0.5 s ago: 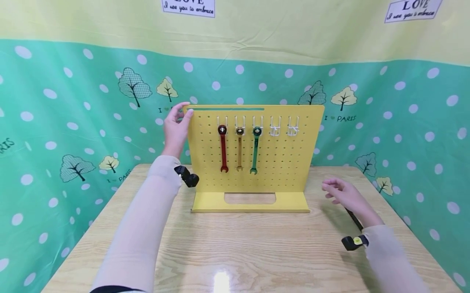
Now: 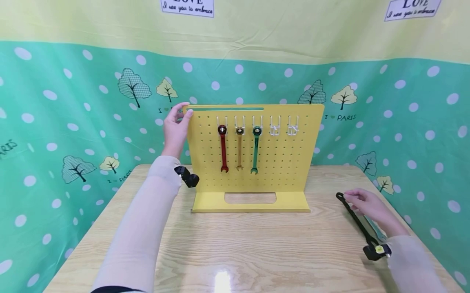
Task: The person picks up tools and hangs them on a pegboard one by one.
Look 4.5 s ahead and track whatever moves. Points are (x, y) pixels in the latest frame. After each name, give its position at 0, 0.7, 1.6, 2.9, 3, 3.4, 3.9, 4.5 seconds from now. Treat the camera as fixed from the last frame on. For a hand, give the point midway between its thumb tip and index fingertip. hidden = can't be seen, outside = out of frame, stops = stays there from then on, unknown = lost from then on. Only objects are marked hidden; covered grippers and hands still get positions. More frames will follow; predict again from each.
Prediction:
black combination wrench: (357, 220) (357, 220) (358, 221) (358, 218) (358, 217) (358, 218) (356, 215) (349, 206)
right hand: (345, 196) (355, 209) (351, 214) (353, 212) (353, 212) (354, 211) (352, 208) (343, 198)

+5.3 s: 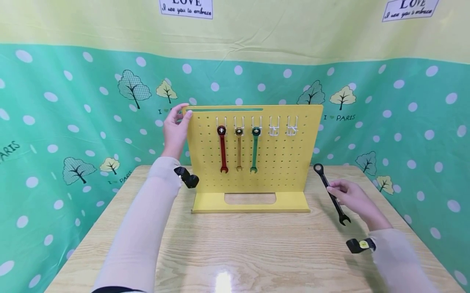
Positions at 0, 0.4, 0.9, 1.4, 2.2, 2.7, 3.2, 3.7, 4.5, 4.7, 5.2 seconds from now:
black combination wrench: (331, 194) (317, 185) (297, 173) (285, 162) (279, 158) (277, 157) (274, 154) stops
right hand: (327, 188) (314, 180) (295, 168) (283, 157) (275, 153) (274, 152) (271, 151) (272, 150) (282, 157) (288, 160) (314, 176)

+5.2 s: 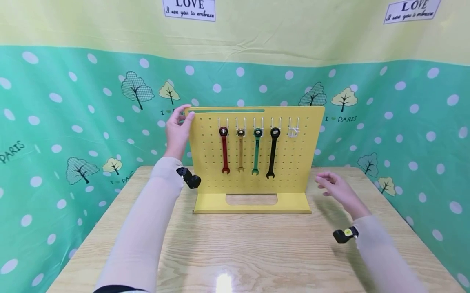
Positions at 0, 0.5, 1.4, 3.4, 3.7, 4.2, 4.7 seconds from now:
silver combination wrench: (369, 220) (369, 220) (369, 220) (369, 219) (365, 216) (354, 205) (339, 191)
right hand: (316, 177) (349, 190) unknown

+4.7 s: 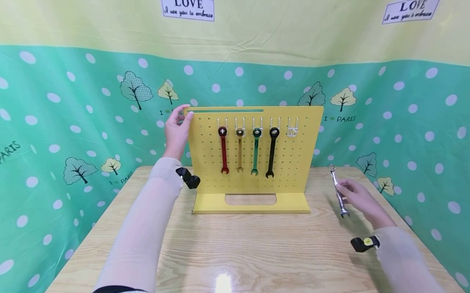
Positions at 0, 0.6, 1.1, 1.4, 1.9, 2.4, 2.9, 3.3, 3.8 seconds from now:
silver combination wrench: (338, 191) (320, 176) (308, 164) (301, 159) (298, 157) (294, 156) (292, 154) stops
right hand: (335, 186) (321, 172) (307, 161) (301, 154) (297, 152) (294, 153) (291, 151) (293, 150) (297, 151)

